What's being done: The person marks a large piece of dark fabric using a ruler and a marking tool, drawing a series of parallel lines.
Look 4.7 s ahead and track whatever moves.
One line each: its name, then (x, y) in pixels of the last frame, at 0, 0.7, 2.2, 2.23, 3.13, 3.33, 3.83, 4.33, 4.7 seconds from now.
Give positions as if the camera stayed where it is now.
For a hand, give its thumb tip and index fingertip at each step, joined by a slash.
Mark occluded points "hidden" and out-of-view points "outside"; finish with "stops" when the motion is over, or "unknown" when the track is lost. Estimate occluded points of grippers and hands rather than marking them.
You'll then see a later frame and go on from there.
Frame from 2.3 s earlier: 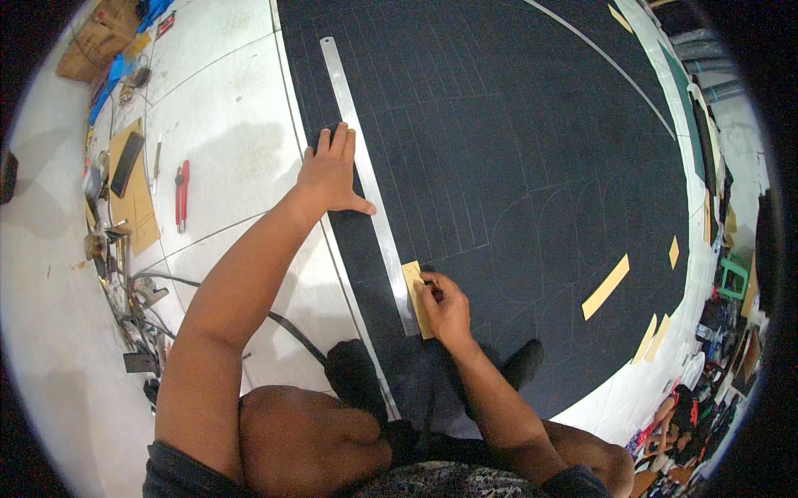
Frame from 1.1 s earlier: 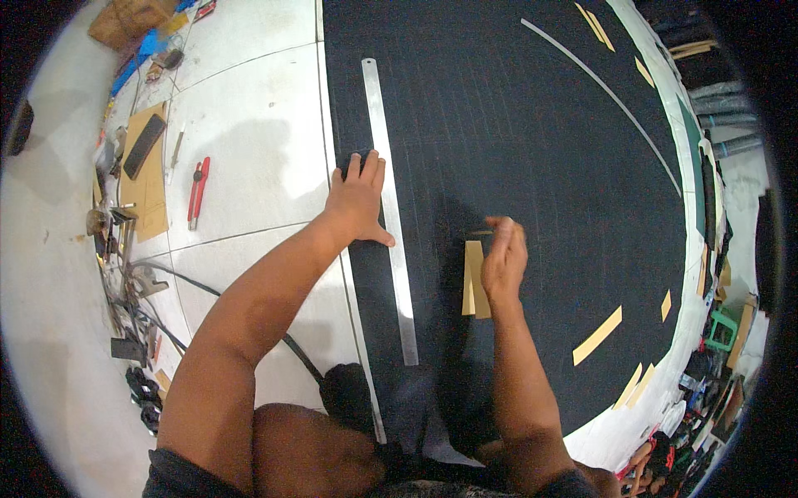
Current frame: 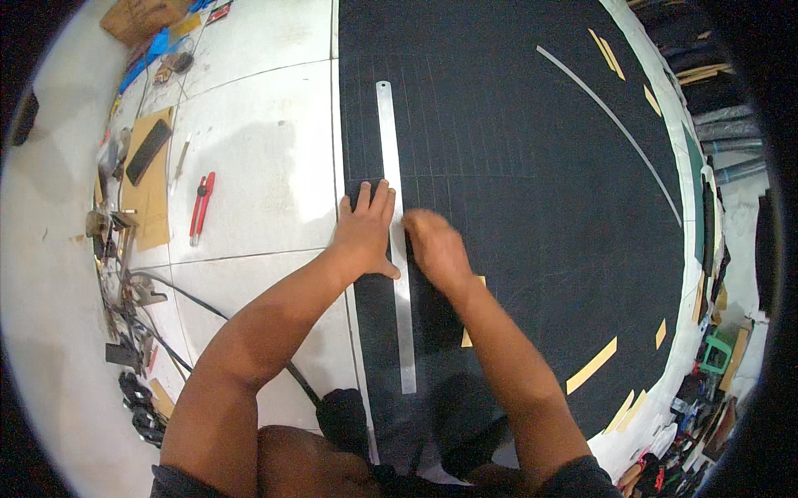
long straight steel ruler: (398, 237) (403, 241) (391, 239) (390, 238) (386, 237) stops
folded yellow cardboard strip: (471, 317) (471, 317) (472, 314) (470, 314) (400, 217) stops
thin gold marking pen: (408, 223) (428, 330) (485, 300) (483, 300) (415, 202) stops
right hand: (415, 232)/(410, 219) (425, 336)/(423, 327) (472, 302)/(484, 305) (470, 302)/(483, 304) (403, 204)/(413, 198) stops

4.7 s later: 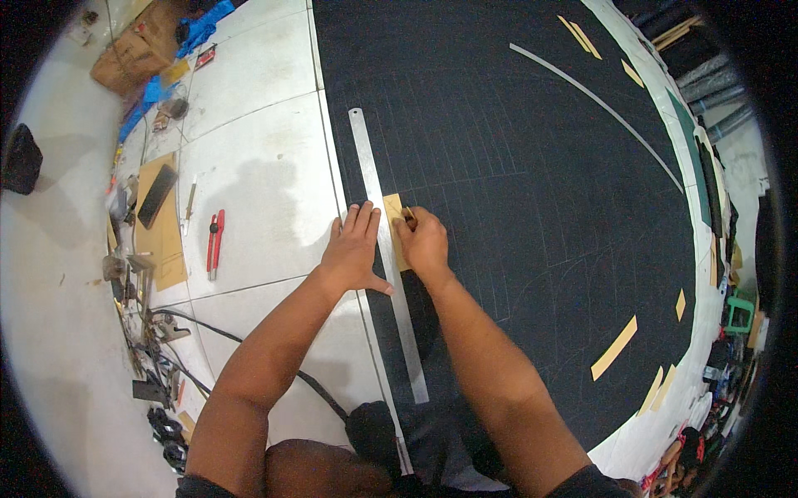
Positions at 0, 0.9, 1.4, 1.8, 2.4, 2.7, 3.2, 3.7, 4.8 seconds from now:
folded yellow cardboard strip: (398, 233) (430, 372) (429, 373) (429, 372) (477, 349) (469, 360) stops
thin gold marking pen: (409, 217) (440, 359) (440, 361) (441, 360) (495, 338) (479, 264) (399, 193) (400, 255) (411, 286)
right hand: (398, 220)/(406, 214) (432, 360)/(436, 350) (429, 361)/(433, 351) (430, 360)/(435, 349) (487, 332)/(490, 325) (488, 256)/(477, 258) (395, 197)/(396, 191) (407, 263)/(402, 253) (413, 295)/(413, 288)

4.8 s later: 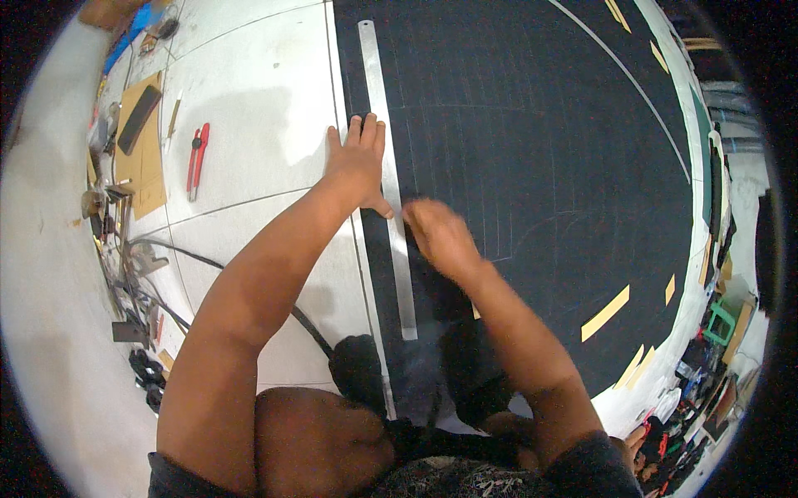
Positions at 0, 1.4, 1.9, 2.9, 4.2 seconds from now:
long straight steel ruler: (390, 178) (367, 181) (368, 180) hidden (370, 186)
folded yellow cardboard strip: (475, 310) (480, 286) (453, 228) (378, 152) (406, 312)
thin gold marking pen: (408, 212) (492, 262) (463, 223) (396, 142) (418, 303)
left hand: (382, 217)/(376, 124) (365, 215)/(354, 130) (363, 214)/(353, 130) unknown
right hand: (410, 221)/(410, 214) (470, 272)/(494, 262) (440, 224)/(448, 228) (381, 149)/(395, 139) (406, 300)/(414, 283)

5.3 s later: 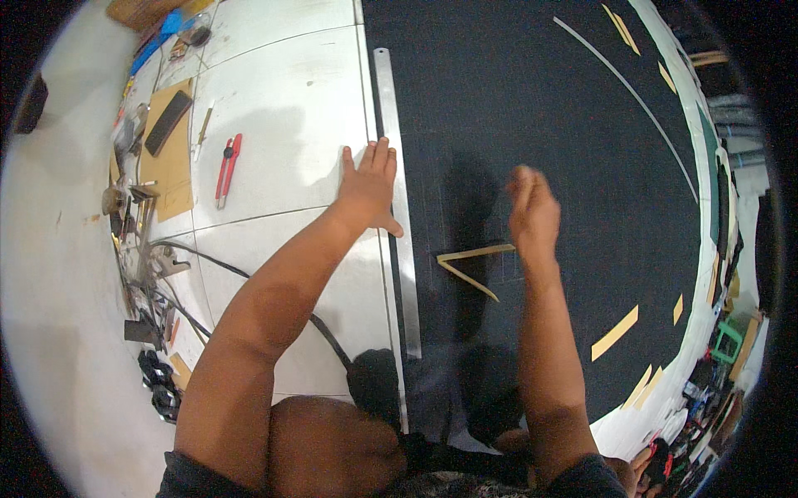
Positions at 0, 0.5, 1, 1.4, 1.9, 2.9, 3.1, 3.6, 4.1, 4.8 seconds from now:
long straight steel ruler: (400, 200) (401, 199) (402, 197) (401, 201) (397, 204) (389, 209) (374, 216) (374, 216) (372, 216) (386, 212)
folded yellow cardboard strip: (471, 260) (471, 260) (471, 260) (471, 260) (471, 260) (496, 294) (519, 300) (479, 322) (447, 331) (443, 341)
thin gold marking pen: (514, 184) (422, 131) (407, 142) (423, 285) (428, 291) (469, 278) (455, 275) (461, 252) (437, 304) hidden
right hand: (518, 173)/(515, 178) (415, 133)/(416, 130) (414, 150)/(411, 141) (425, 281)/(421, 275) (427, 293)/(427, 287) (479, 278)/(478, 258) (457, 285)/(457, 262) (455, 272)/(468, 255) (425, 306)/(430, 302) (432, 311)/(436, 294)

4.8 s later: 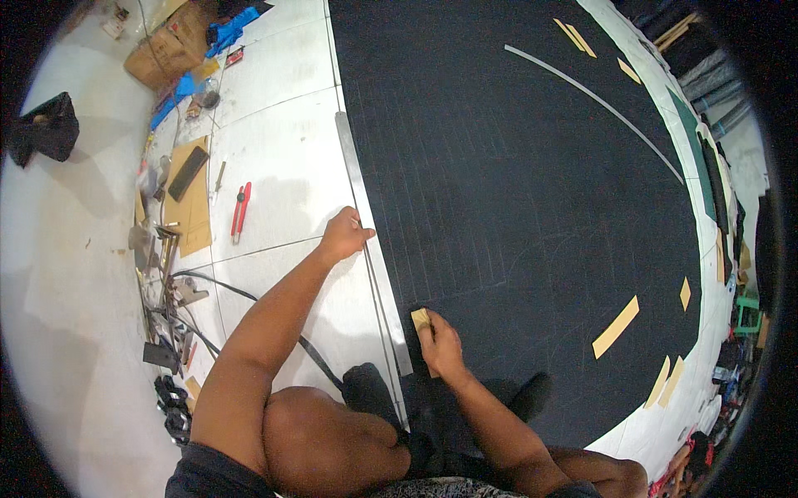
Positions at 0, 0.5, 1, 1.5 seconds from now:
folded yellow cardboard strip: (424, 339) (395, 348) (390, 345) (402, 332)
left hand: (371, 233)/(358, 223) (369, 237)/(352, 200) (368, 234)/(356, 191) (368, 259)/(358, 190)
right hand: (420, 324)/(425, 310) (400, 357)/(396, 333) (395, 349)/(400, 327) (407, 321)/(414, 311)

